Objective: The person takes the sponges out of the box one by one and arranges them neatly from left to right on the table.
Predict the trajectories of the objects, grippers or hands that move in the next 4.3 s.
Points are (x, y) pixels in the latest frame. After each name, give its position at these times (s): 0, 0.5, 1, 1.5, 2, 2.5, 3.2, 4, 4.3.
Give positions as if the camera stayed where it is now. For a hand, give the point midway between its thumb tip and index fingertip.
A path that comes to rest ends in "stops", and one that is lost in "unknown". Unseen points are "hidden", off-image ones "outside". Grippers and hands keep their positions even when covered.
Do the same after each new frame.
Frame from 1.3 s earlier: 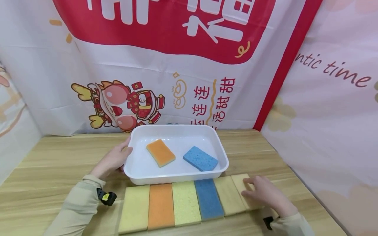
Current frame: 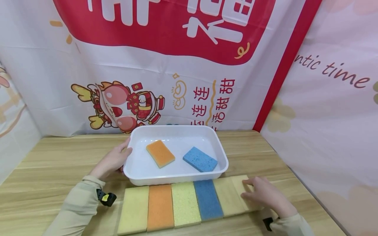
right hand: (239, 189) (239, 189) (239, 189) (238, 189) (238, 189) (237, 178) (215, 155) (200, 152) (194, 153)

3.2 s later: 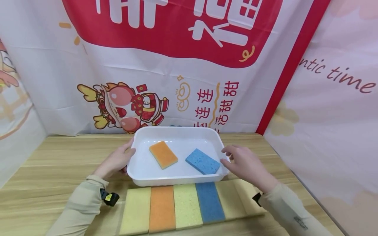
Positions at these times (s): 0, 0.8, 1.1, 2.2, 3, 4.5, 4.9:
right hand: (218, 158) (203, 154) (198, 154) (189, 160) (191, 159) stops

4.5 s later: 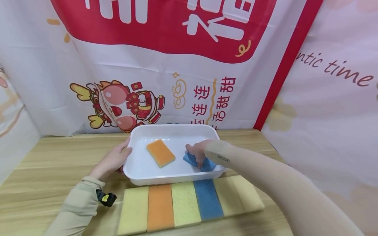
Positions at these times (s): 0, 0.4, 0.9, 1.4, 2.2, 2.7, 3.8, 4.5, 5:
light blue speckled sponge: (200, 160) (200, 159) (200, 160) (200, 160) (200, 160) (200, 152) (209, 145) (215, 148) (222, 154)
right hand: (189, 156) (189, 156) (188, 157) (188, 156) (186, 159) (187, 152) (195, 139) (203, 140) (210, 146)

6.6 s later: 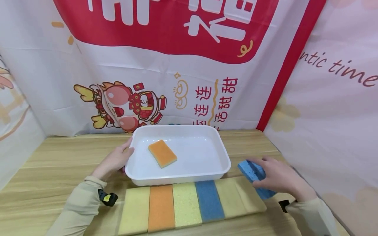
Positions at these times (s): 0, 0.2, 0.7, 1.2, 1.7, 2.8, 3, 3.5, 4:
light blue speckled sponge: (257, 180) (261, 182) (268, 184) (268, 187) (268, 190) stops
right hand: (246, 170) (249, 173) (256, 176) (257, 179) (257, 182) stops

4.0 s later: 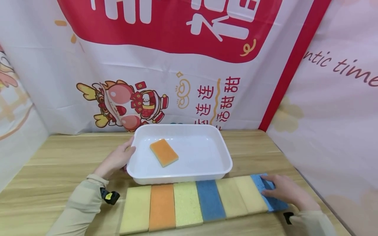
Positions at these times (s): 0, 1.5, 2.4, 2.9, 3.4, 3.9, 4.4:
right hand: (258, 185) (179, 141) (155, 145) (152, 147) (151, 147) (152, 151) (154, 152)

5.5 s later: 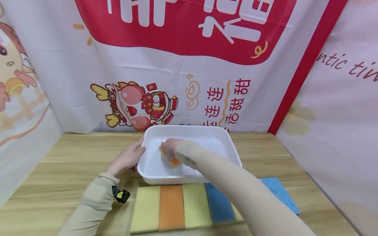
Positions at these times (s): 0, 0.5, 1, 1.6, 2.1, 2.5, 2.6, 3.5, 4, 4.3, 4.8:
orange-topped sponge: (171, 155) (170, 156) (171, 156) (171, 155) (171, 155) (171, 155) (171, 155) (179, 156) (187, 156) (190, 155) (197, 152)
right hand: (164, 156) (164, 155) (165, 156) (164, 156) (163, 155) (163, 156) (163, 155) (169, 153) (176, 154) (178, 151) (185, 154)

